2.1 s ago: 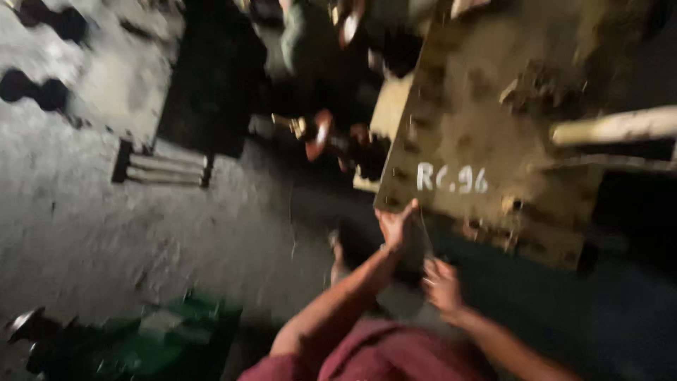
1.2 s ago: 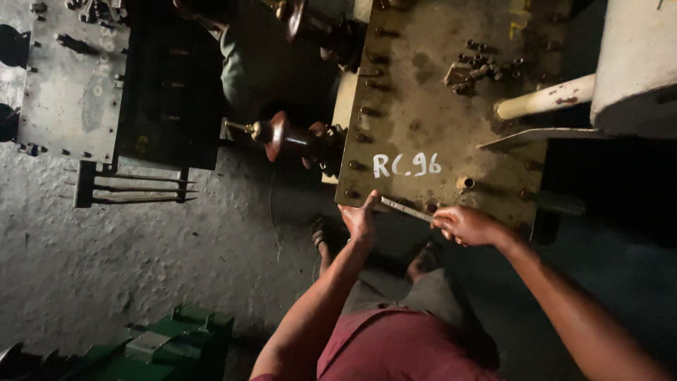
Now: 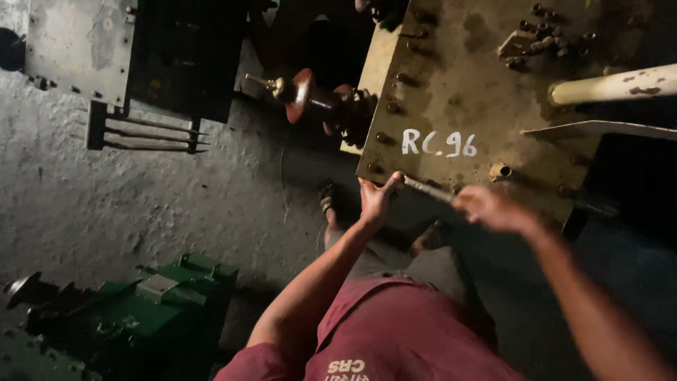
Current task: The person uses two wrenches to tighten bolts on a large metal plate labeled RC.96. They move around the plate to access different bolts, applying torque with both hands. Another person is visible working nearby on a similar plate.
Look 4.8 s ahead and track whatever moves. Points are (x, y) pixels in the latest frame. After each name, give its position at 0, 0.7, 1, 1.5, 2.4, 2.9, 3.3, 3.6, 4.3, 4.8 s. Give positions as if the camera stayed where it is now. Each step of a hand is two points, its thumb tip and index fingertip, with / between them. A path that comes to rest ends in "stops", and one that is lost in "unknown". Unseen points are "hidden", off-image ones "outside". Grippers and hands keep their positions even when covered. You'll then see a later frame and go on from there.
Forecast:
silver ring wrench: (431, 190) (433, 181) (431, 179) (421, 194) (459, 204) (453, 197) (454, 195) (454, 196) (462, 167) (450, 183)
silver open-ended wrench: hidden hidden hidden hidden (401, 229) (410, 228) (411, 221) (417, 216) (415, 206) (410, 209)
left hand: (396, 176)/(379, 168) (398, 164)/(373, 156) (400, 155)/(378, 152) (400, 160)/(380, 148) (410, 212)/(412, 199) (417, 206)/(421, 203) (420, 186)/(423, 185) (428, 180)/(430, 187) (429, 162)/(438, 165) (435, 157)/(439, 164)
right hand: (456, 206)/(455, 209) (458, 197)/(466, 196) (454, 194)/(464, 195) (432, 219)/(440, 230) (475, 228)/(474, 222) (479, 202)/(482, 200) (479, 202)/(485, 204) (472, 202)/(468, 201) (479, 158)/(483, 162) (451, 182)/(454, 195)

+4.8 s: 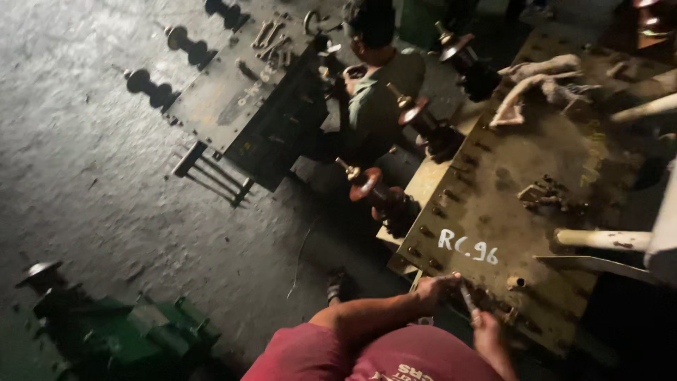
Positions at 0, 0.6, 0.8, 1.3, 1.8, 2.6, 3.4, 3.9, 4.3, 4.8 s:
silver ring wrench: (469, 301) (483, 287) (483, 286) (473, 297) (482, 281) (478, 299) (476, 306) (489, 297) (475, 306) (478, 302)
silver open-ended wrench: (428, 315) (435, 309) (432, 311) (433, 313) (437, 309) stops
left hand: (459, 273)/(461, 281) (459, 273)/(462, 277) (464, 273)/(464, 277) (462, 271)/(465, 277) (464, 268)/(470, 272) (463, 270)/(472, 280) (467, 268)/(472, 279) (465, 271)/(476, 278) stops
right hand: (470, 300)/(470, 313) (493, 282)/(497, 290) (495, 281)/(500, 290) (476, 303)/(481, 314) (501, 280)/(512, 279) (489, 311)/(495, 319) (479, 315)/(484, 326) (506, 308)/(509, 316) (489, 319)/(489, 329) (490, 320)/(493, 333)

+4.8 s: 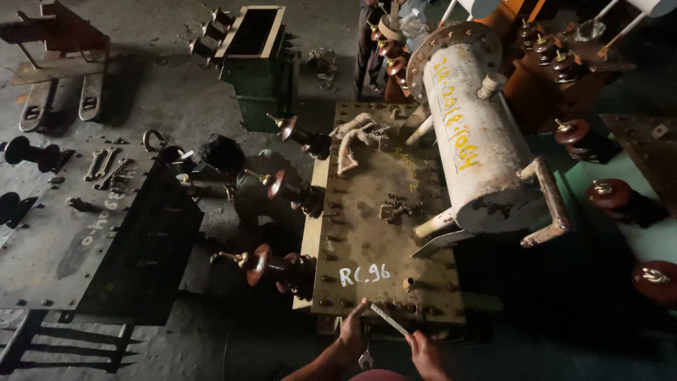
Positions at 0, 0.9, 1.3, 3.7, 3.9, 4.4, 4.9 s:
silver ring wrench: (389, 321) (393, 320) (393, 304) hidden hidden (384, 325) (387, 305)
left hand: (368, 298)/(379, 302) (366, 300)/(378, 303) (369, 297)/(373, 298) (360, 291)/(365, 294) (368, 301)/(371, 296) (363, 299)/(372, 303) (363, 301)/(368, 302)
right hand: (404, 330)/(412, 339) (407, 325)/(414, 329) (408, 297)/(416, 302) unknown

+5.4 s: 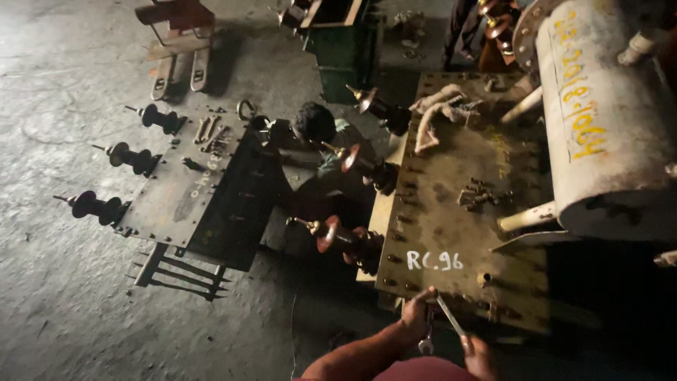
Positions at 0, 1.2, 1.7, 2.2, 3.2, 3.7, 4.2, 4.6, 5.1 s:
silver ring wrench: (450, 315) (461, 299) (460, 300) (453, 314) (457, 305) (453, 316) (461, 296) (456, 309) (455, 311)
right hand: (454, 318)/(455, 326) (467, 288)/(472, 292) (468, 298)/(477, 306) (452, 309)/(457, 320) (466, 304)/(478, 314) (457, 311)/(460, 319) (472, 294)/(476, 294) (467, 313)/(473, 325) (464, 323)/(465, 320)

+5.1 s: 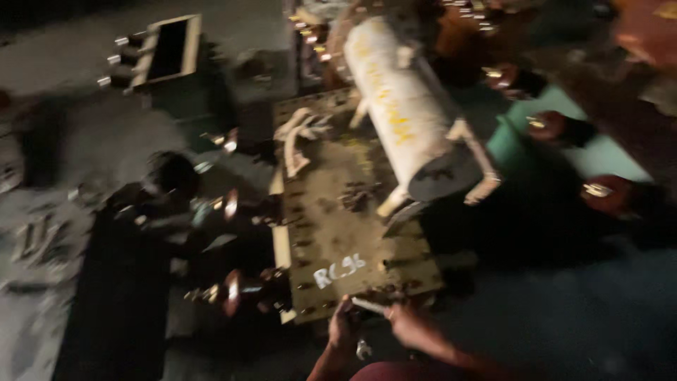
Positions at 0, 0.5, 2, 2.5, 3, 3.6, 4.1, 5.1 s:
silver ring wrench: (370, 306) (368, 293) (367, 303) (376, 306) (382, 310) (380, 305) (387, 325) (381, 310)
left hand: (346, 292)/(351, 295) (347, 299)/(363, 296) (347, 300)/(361, 297) (349, 305)/(354, 311) (354, 313)/(361, 311) (355, 312)/(362, 312) (357, 312)/(367, 319) (356, 303)/(363, 303)
right hand: (380, 313)/(381, 310) (381, 284)/(391, 285) (379, 304)/(372, 293) (390, 300)/(401, 305) (400, 310)/(406, 315) (393, 296)/(406, 298) (397, 334)/(408, 342) (391, 314)/(401, 325)

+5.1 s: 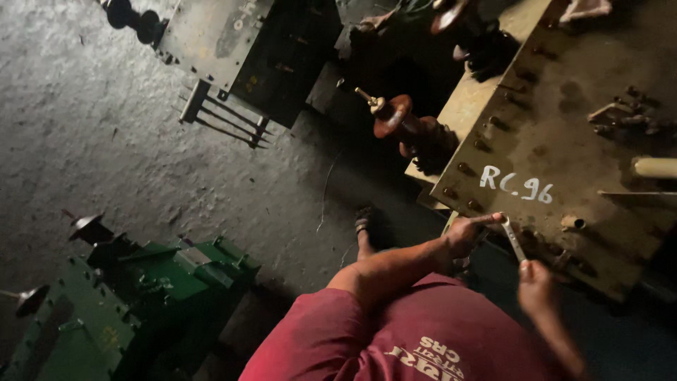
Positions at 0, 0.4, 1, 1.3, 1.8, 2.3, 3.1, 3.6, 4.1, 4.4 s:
silver ring wrench: (514, 242) (527, 224) (519, 239) (527, 225) (511, 240) (526, 229) stops
right hand: (521, 254)/(519, 270) (547, 223)/(551, 222) (531, 249)/(533, 265) (544, 221)/(548, 218) (514, 248)/(515, 265) (542, 233)/(546, 245) (531, 234)/(535, 243) (535, 243)/(538, 258) (536, 238)/(542, 240) (534, 235)/(540, 243)

